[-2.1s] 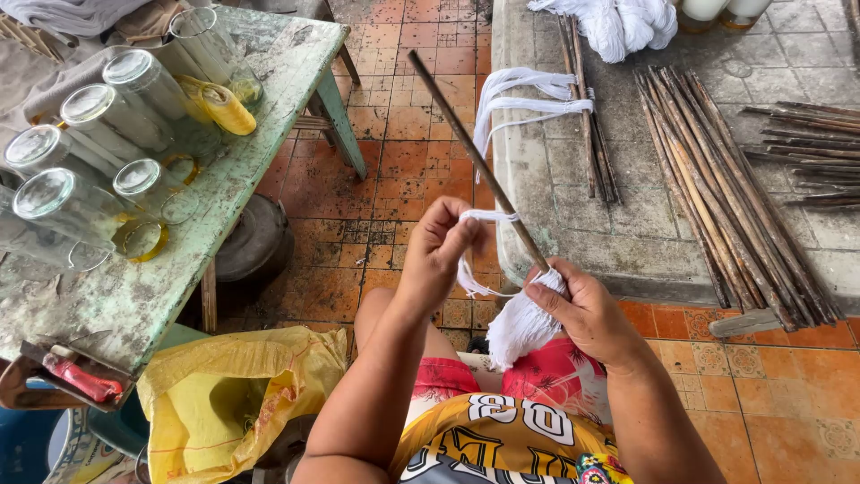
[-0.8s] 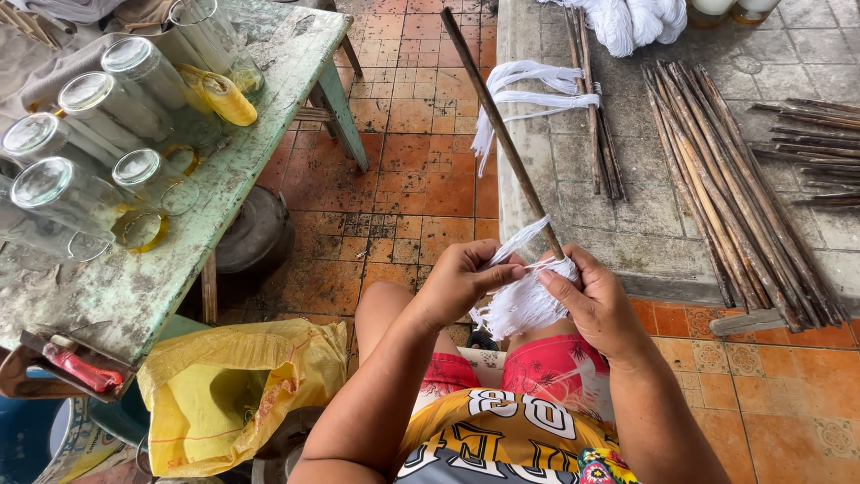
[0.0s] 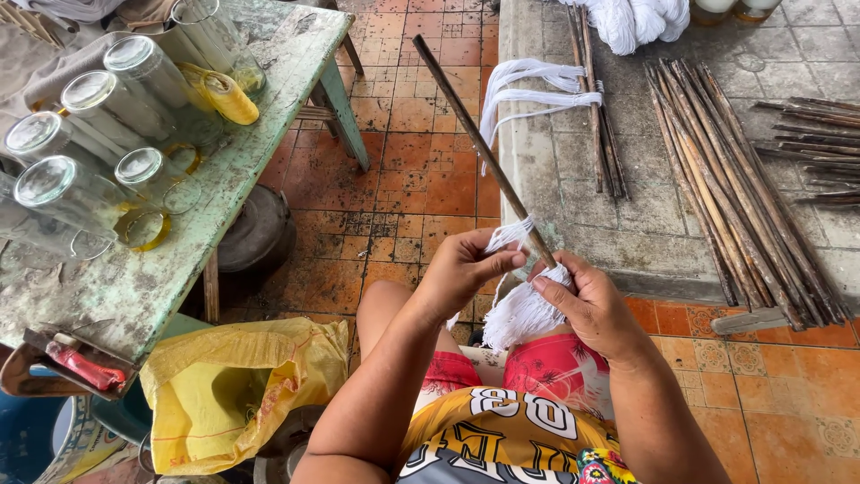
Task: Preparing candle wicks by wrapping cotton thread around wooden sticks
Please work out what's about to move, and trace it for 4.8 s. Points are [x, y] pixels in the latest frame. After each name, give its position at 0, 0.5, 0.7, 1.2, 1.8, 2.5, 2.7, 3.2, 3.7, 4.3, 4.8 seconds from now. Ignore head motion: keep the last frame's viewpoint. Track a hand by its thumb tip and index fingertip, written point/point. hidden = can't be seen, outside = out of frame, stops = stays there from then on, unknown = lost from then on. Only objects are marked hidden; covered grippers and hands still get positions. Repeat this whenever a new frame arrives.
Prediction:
brown wooden stick: [500, 181] [520, 166] [526, 163] [515, 175] [522, 172] [515, 183] [505, 197] [527, 168] stops
small hank of white cotton threads: [508, 237] [523, 239] [523, 239] [509, 226] [521, 241] [523, 247] [508, 238] [523, 239] [529, 242] [518, 231] [529, 245]
left hand: [531, 255]/[527, 249] [533, 290]/[527, 277] [535, 276]/[528, 274] [505, 241]/[512, 246] [521, 265]/[514, 272] [531, 276]/[524, 272] [521, 243]/[517, 250] [534, 280]/[526, 280] [543, 294]/[535, 282] [512, 248]/[513, 252] [535, 278]/[525, 282]

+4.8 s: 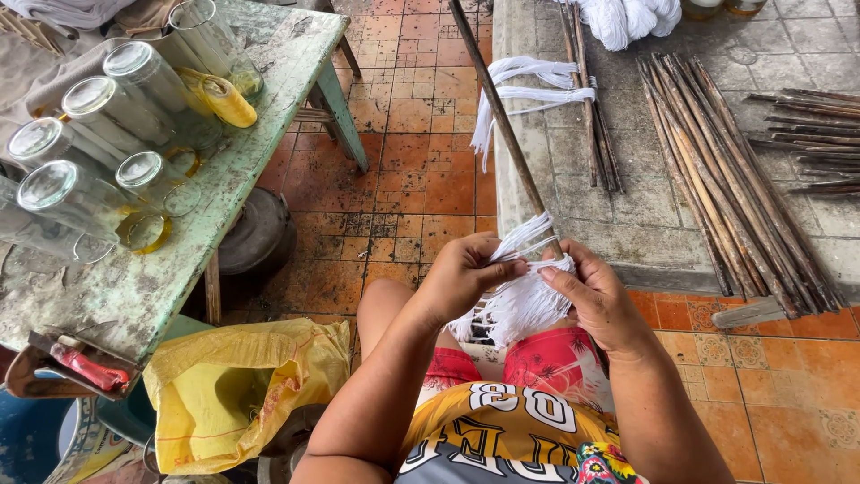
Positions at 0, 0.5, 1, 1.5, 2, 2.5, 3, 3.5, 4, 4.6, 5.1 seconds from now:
brown wooden stick: [520, 164] [524, 163] [528, 162] [523, 262] [529, 312] [561, 324] [602, 296] [598, 293] [581, 301] [577, 306] [566, 305]
large bundle of white cotton threads: [528, 302] [528, 303] [530, 311] [529, 332] [522, 365] [552, 387] [592, 388] [603, 390] [584, 393] [571, 396] [562, 397]
thin dark wooden stick: hidden hidden hidden hidden hidden hidden [699, 182] [666, 183] [624, 160] [380, 155] [333, 190]
small hank of white cotton threads: [521, 238] [523, 238] [529, 240] [464, 248] [501, 297] [522, 305] [595, 288] [600, 290] [569, 302] [554, 299] [531, 305]
left hand: [528, 270]/[519, 275] [529, 266]/[513, 275] [546, 281]/[528, 274] [435, 265]/[450, 255] [443, 216]/[474, 214] [541, 228]/[555, 262] [706, 195]/[706, 199] [672, 182]/[675, 188] [633, 164]/[627, 163] [324, 157]/[332, 177] [292, 131]/[268, 185]
right hand: [543, 270]/[537, 259] [540, 265]/[535, 255] [540, 265]/[536, 255] [562, 304]/[540, 311] [547, 336]/[534, 347] [547, 294]/[527, 302] [610, 313]/[575, 297] [612, 306]/[583, 302] [597, 315]/[590, 294] [593, 310]/[546, 279] [579, 311]/[528, 290]

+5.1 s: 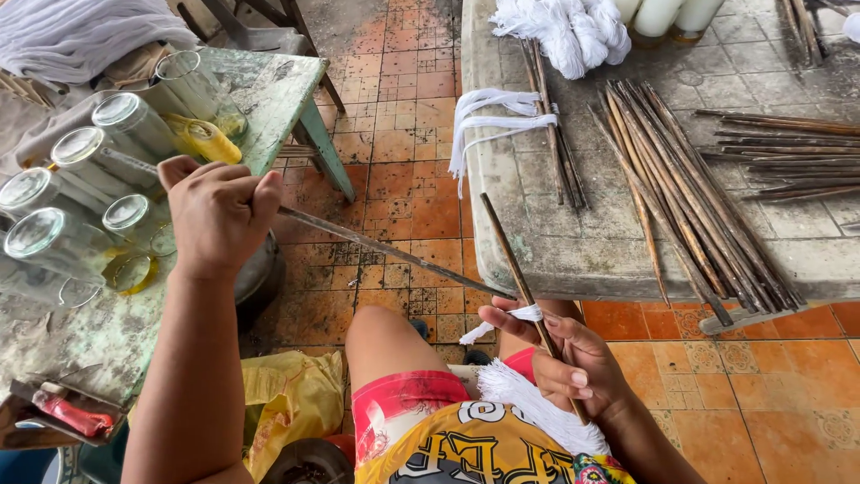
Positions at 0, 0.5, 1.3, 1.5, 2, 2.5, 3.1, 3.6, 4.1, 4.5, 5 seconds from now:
brown wooden stick: [536, 317] [531, 323] [530, 319] [548, 303] [580, 283] [525, 288] [496, 273] [527, 252] [517, 262] [527, 254] [532, 257]
large bundle of white cotton threads: [537, 407] [536, 409] [540, 399] [538, 387] [536, 355] [536, 378] [472, 290] [503, 328] [500, 316] [498, 327] [508, 323]
thin dark wooden stick: [309, 221] [327, 217] [345, 129] [412, 138] [548, 128] [537, 127] stops
small hank of white cotton threads: [504, 320] [508, 327] [382, 203] [346, 155] [492, 102] [485, 106] stops
left hand: [268, 169]/[247, 219] [302, 167]/[275, 210] [341, 148]/[337, 124] [408, 115]/[410, 95] [541, 129]/[541, 121] [501, 226]/[520, 254] [450, 224]/[470, 225] [508, 296]/[506, 287] [497, 268]/[500, 273] [514, 298]/[510, 293] [518, 300]/[510, 295]
right hand: [548, 322]/[501, 306] [542, 326]/[486, 327] [551, 311]/[504, 288] [573, 297]/[526, 280] [607, 283]/[565, 265] [526, 290]/[515, 287] [508, 304]/[507, 276] [531, 291]/[522, 284] [523, 295]/[516, 286] [519, 293]/[514, 284] [525, 292]/[520, 287]

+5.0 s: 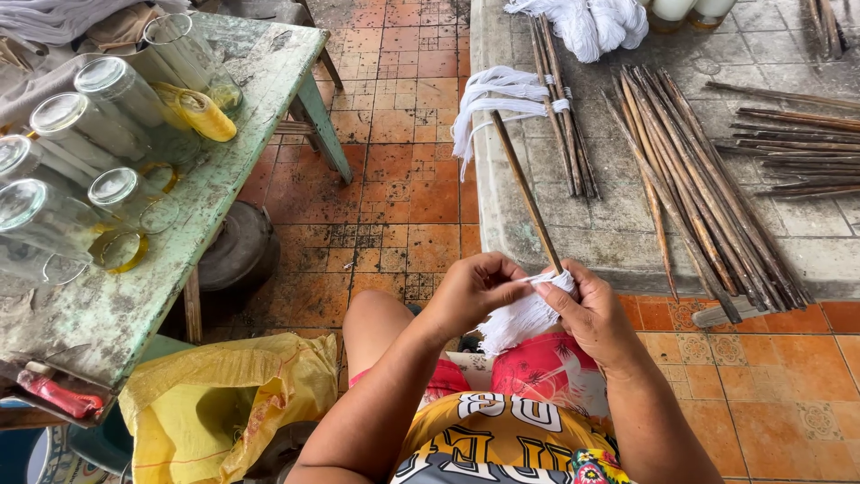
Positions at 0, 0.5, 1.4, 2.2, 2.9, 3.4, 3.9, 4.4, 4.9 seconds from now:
left hand: [533, 292]/[524, 286] [496, 237]/[497, 241] [498, 270]/[504, 266] [522, 284]/[525, 273] [537, 298]/[535, 283] [512, 266]/[511, 246] [510, 263]/[516, 262] [533, 301]/[526, 281] [520, 281]/[514, 279]

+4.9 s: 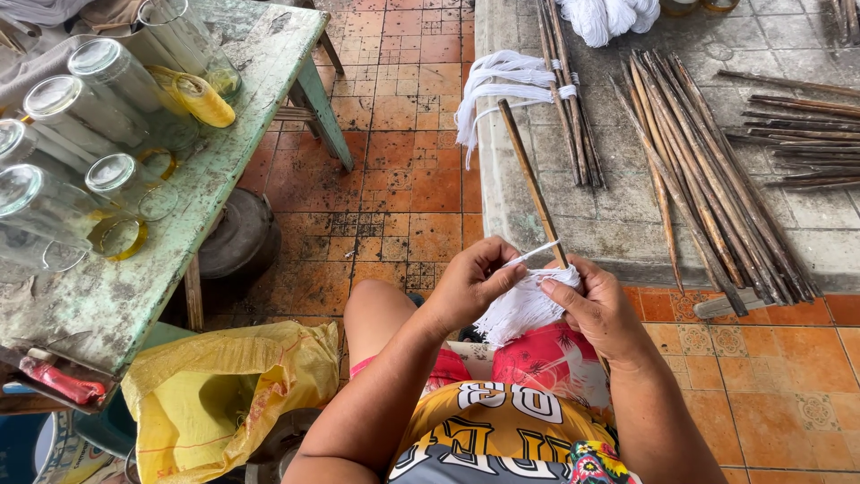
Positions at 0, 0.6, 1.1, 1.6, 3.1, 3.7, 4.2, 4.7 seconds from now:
brown wooden stick: [555, 242] [554, 245] [551, 249] [549, 250] [548, 246] [550, 241] [549, 242] [541, 254]
left hand: [525, 271]/[519, 269] [521, 263]/[520, 266] [519, 261]/[515, 274] [520, 264]/[515, 279] [525, 285]/[523, 281] [518, 273]/[515, 284] [524, 277]/[516, 290] [501, 238]/[506, 243]

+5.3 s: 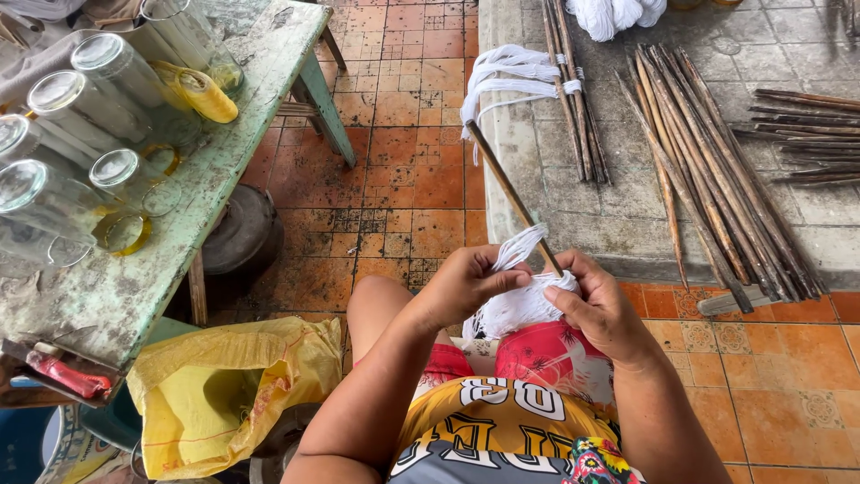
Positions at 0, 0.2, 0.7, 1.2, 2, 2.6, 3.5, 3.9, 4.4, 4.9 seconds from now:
left hand: [532, 279]/[530, 276] [527, 278]/[524, 277] [509, 246]/[509, 244] [529, 268]/[520, 259] [520, 263]/[510, 272] [519, 257]/[521, 257] [508, 241]/[507, 244] [532, 288]/[527, 276] [538, 293]/[525, 279] [525, 276]/[511, 277]

